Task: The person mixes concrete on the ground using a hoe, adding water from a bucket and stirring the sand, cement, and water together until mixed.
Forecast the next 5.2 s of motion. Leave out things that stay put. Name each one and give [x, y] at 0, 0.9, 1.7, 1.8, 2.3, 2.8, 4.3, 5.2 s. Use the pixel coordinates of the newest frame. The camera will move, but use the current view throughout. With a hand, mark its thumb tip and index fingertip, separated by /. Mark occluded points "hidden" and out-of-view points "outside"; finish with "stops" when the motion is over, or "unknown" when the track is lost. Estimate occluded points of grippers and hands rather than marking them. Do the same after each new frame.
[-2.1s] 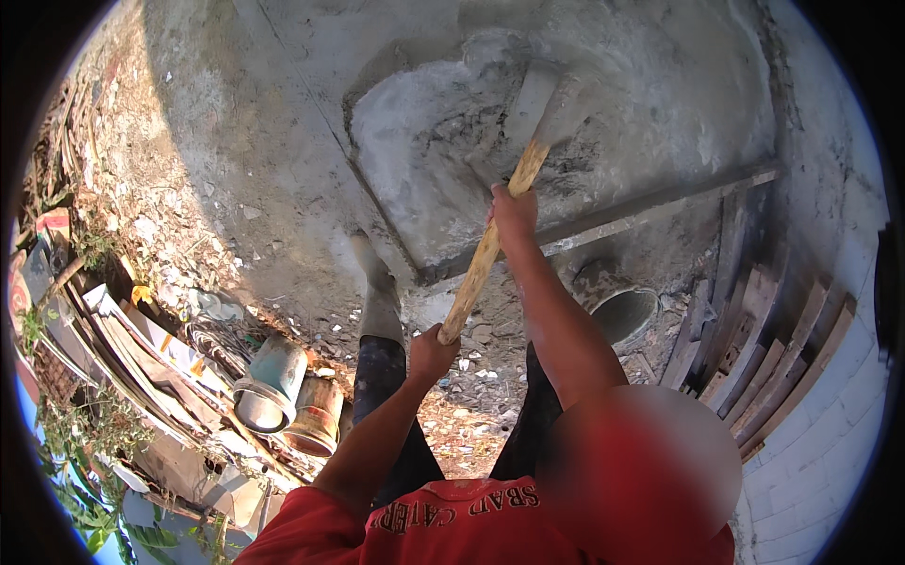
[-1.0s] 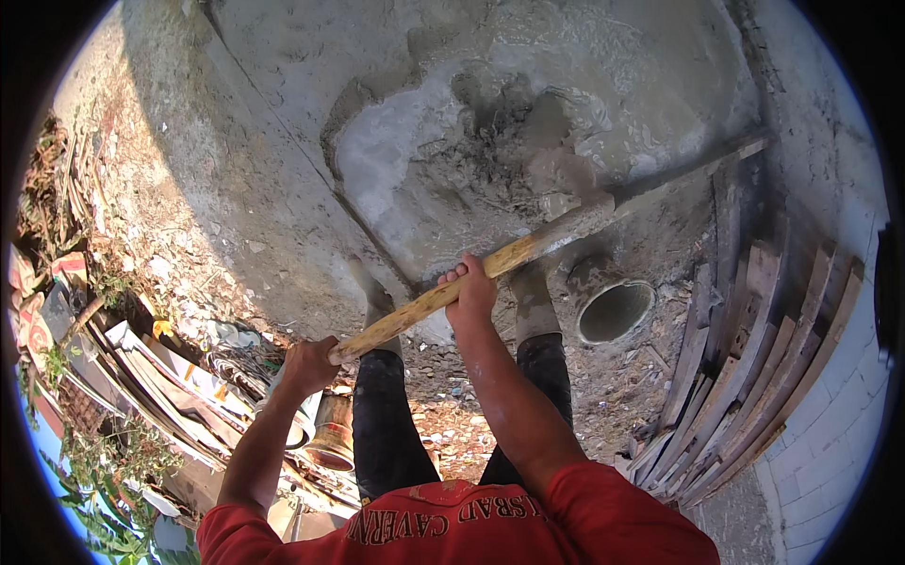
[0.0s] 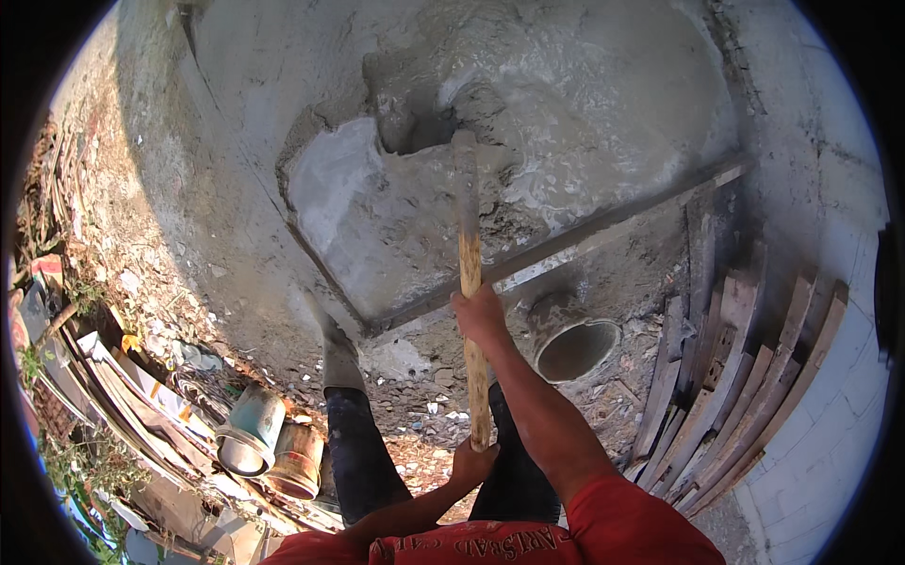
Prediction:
wooden-handled hoe: [470, 257] [513, 204] [562, 193] [528, 213] [467, 224] [441, 134] [476, 210] [493, 287]
left hand: [498, 447]/[489, 446] [474, 386]/[467, 376] [466, 306]/[467, 294] [416, 328]/[419, 316] [433, 403]/[427, 397] [519, 320]/[511, 317] [476, 382]/[470, 372] [444, 409]/[436, 400]
right hand: [459, 292]/[474, 284] [482, 249]/[490, 240] [570, 162]/[570, 172] [523, 197]/[522, 206] [443, 248]/[452, 247] [433, 164]/[446, 163] [452, 246]/[459, 246] [448, 306]/[456, 305]

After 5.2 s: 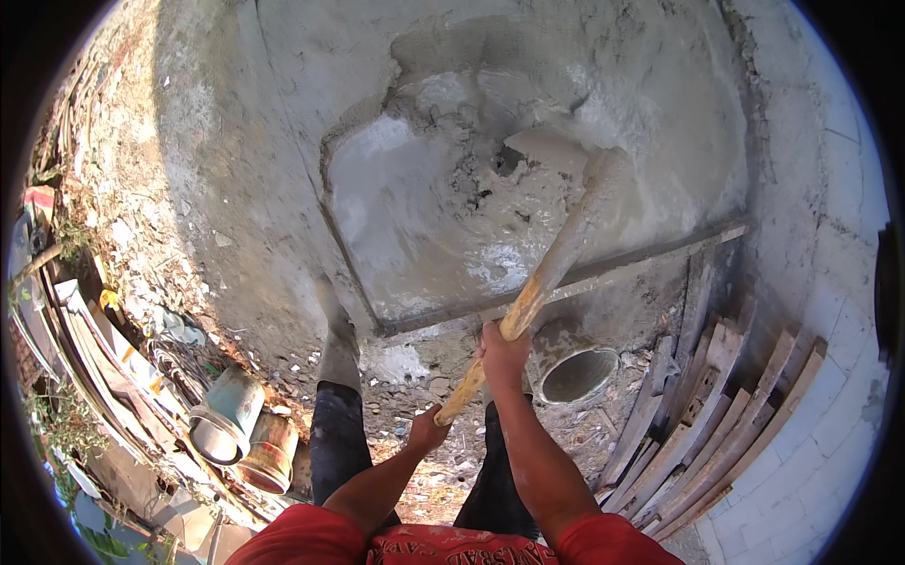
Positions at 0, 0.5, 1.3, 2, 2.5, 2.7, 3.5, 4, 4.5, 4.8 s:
wooden-handled hoe: [525, 304] [517, 278] [444, 306] [562, 236] [567, 260] [514, 304] [638, 164] [681, 206] [617, 297] [653, 248]
left hand: [454, 418]/[445, 408] [488, 466]/[479, 455] [335, 446]/[327, 438] [558, 439]/[548, 440] [427, 334]/[425, 319] [330, 388]/[328, 377] [547, 292]/[534, 283] [544, 287]/[540, 275] [466, 371]/[465, 356] [551, 310]/[547, 296]
right hand: [488, 315]/[494, 316] [498, 308]/[509, 302] [419, 301]/[423, 309] [547, 263]/[556, 264] [560, 239]/[557, 247] [470, 297]/[473, 306] [620, 161]/[622, 171] [665, 189]/[665, 197] [602, 284]/[606, 290] [652, 227]/[648, 234]

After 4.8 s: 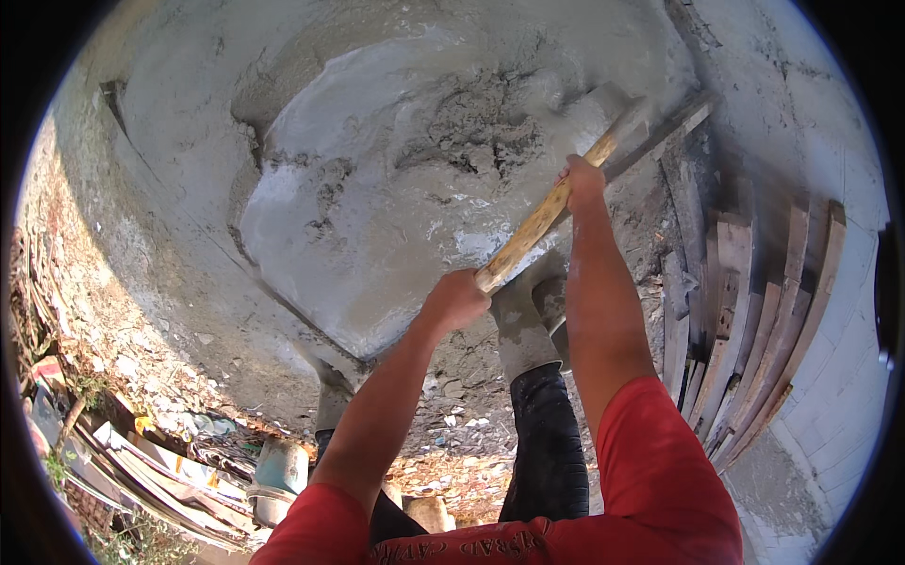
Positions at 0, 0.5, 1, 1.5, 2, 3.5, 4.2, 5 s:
wooden-handled hoe: [577, 179] [484, 192] [454, 257] [435, 168] [363, 103] [409, 260] [406, 263] [405, 315]
left hand: [486, 300]/[480, 284] [387, 372]/[380, 362] [449, 415]/[441, 407] [487, 356]/[481, 349] [456, 281]/[448, 277] [515, 398]/[504, 391] [536, 396]/[522, 381] [501, 456]/[495, 447]
right hand: [568, 155]/[567, 164] [416, 223]/[434, 215] [420, 298]/[432, 291] [421, 204]/[426, 210] [352, 137]/[363, 140] [383, 312]/[393, 295] [362, 323]/[379, 297] [373, 366]/[382, 350]

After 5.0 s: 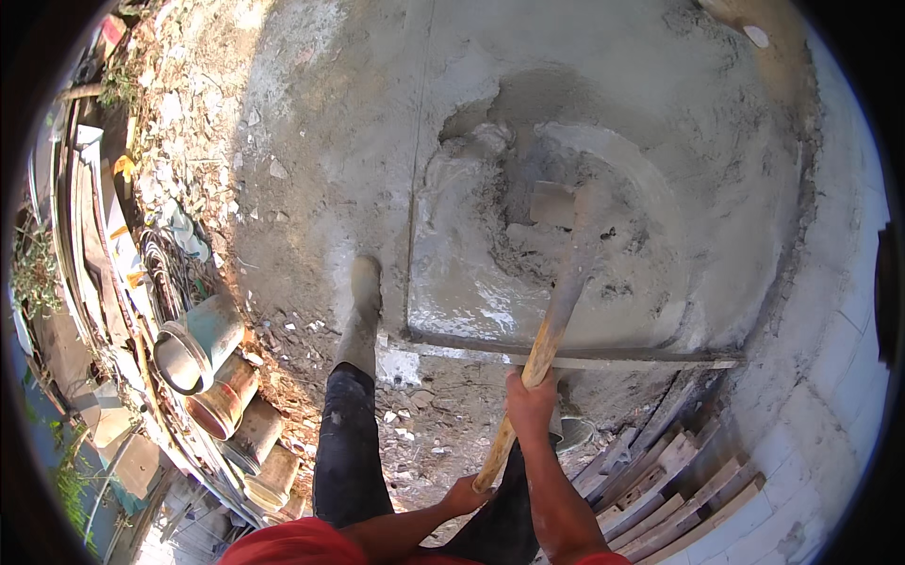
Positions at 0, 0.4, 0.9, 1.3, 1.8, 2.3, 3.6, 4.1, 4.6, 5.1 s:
wooden-handled hoe: [543, 347] [485, 162] [540, 179] [454, 186] [552, 267] [436, 218] [484, 278] [618, 215] [586, 342] [574, 321]
left hand: [495, 485]/[489, 475] [491, 362]/[485, 358] [447, 357]/[444, 343] [485, 396]/[476, 397] [488, 435]/[481, 423] [454, 423]/[443, 418] [518, 467]/[508, 469] [529, 428]/[518, 421] [481, 495]/[467, 482] [467, 464]/[456, 448]
right hand: [515, 365]/[527, 360] [474, 183]/[483, 191] [480, 197]/[499, 197] [449, 209]/[453, 220] [511, 285]/[529, 277] [423, 227]/[430, 238] [466, 293]/[473, 304] [585, 246]/[592, 250] [575, 357]/[577, 356] [566, 331]/[563, 329]

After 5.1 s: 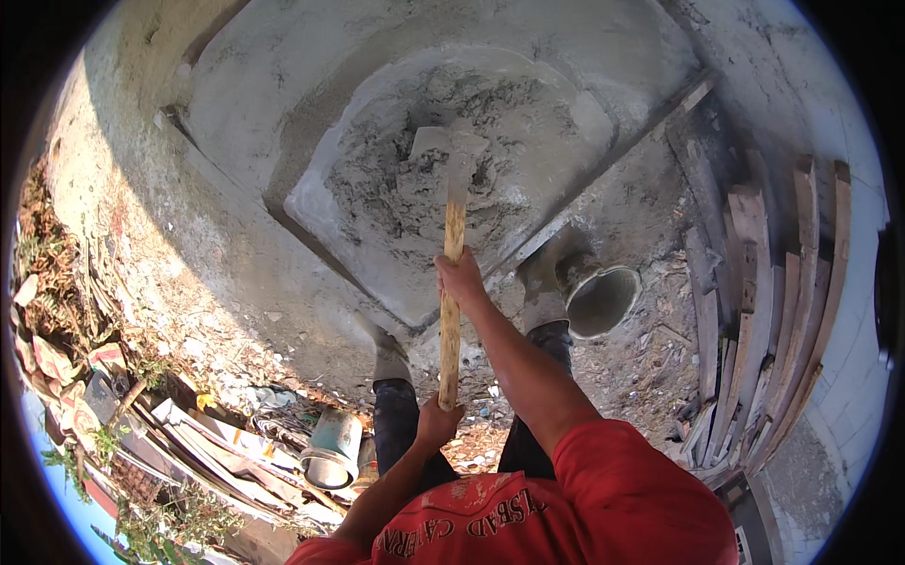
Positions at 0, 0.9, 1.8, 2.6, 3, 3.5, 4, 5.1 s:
wooden-handled hoe: [454, 234] [414, 275] [475, 168] [503, 258] [601, 157] [419, 302] [452, 143] [499, 275]
left hand: [470, 396]/[459, 388] [291, 350]/[292, 339] [456, 336]/[450, 329] [414, 404]/[408, 391] [521, 258]/[515, 248] [307, 400]/[308, 389] [434, 306]/[427, 296] [457, 402]/[451, 390]
right hand: [449, 249]/[456, 246] [400, 266]/[401, 275] [457, 183]/[462, 190] [468, 265]/[473, 269] [591, 148]/[588, 157] [383, 297]/[389, 303] [424, 162]/[436, 159] [477, 272]/[487, 269]

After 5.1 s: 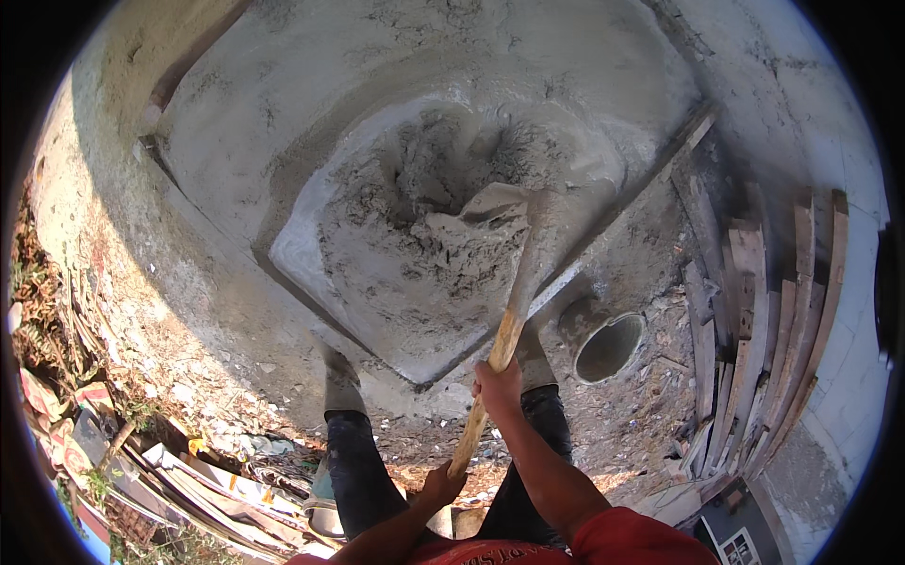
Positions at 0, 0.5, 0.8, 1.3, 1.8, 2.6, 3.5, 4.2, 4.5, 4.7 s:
wooden-handled hoe: [505, 339] [479, 279] [581, 249] [488, 305] [467, 265] [431, 327] [430, 165] [472, 256] [406, 401] [408, 314]
left hand: [469, 467]/[461, 454] [402, 438]/[392, 423] [474, 397]/[466, 385] [366, 441]/[357, 417] [467, 433]/[462, 427] [485, 473]/[476, 473] [469, 359]/[460, 356] [430, 406]/[426, 394] [323, 512]/[324, 500] [391, 472]/[388, 463]
right hand: [486, 344]/[494, 339] [458, 290]/[463, 294] [557, 256]/[562, 261] [461, 299]/[463, 310] [454, 277]/[460, 286] [410, 356]/[421, 340] [423, 190]/[430, 197] [462, 243]/[465, 252] [369, 407]/[380, 408] [389, 331]/[396, 338]

